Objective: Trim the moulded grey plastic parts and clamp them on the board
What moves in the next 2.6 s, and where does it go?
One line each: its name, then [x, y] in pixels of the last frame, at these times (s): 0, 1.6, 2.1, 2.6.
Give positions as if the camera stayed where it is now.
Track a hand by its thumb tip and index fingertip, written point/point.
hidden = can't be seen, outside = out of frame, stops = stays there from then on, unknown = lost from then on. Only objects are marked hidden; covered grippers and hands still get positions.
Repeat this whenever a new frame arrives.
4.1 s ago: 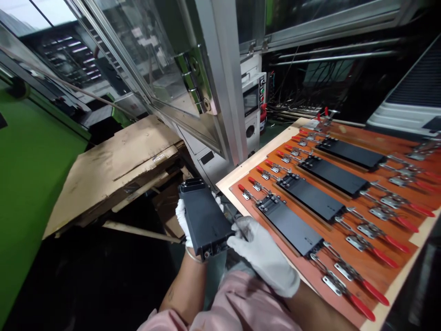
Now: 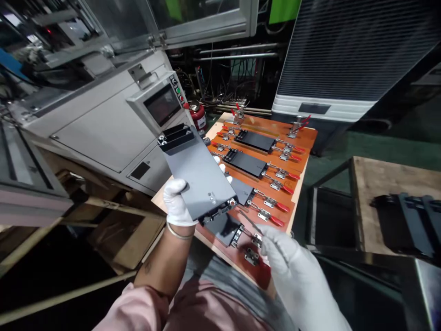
grey moulded plastic part: [198, 175] [196, 179] [194, 180] [191, 182]
thin metal trimming tool: [251, 222] [237, 235] [235, 232] [258, 220]
left hand: [187, 180]/[202, 154] [186, 189]/[196, 166] unknown
right hand: [266, 241]/[253, 230] [251, 256]/[237, 237] [262, 260]/[241, 234] [276, 253]/[260, 230]

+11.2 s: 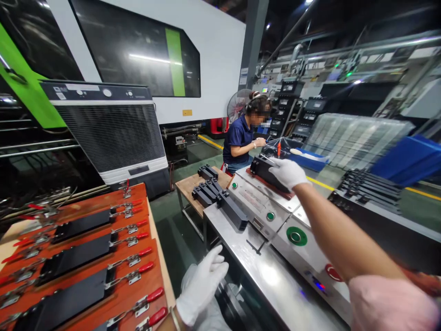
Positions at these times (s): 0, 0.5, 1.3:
left hand: [224, 262]/[219, 248] [242, 201]/[234, 190] [233, 202]/[231, 196]
right hand: [269, 172]/[268, 170] [271, 213]/[268, 213] [257, 237]/[255, 235]

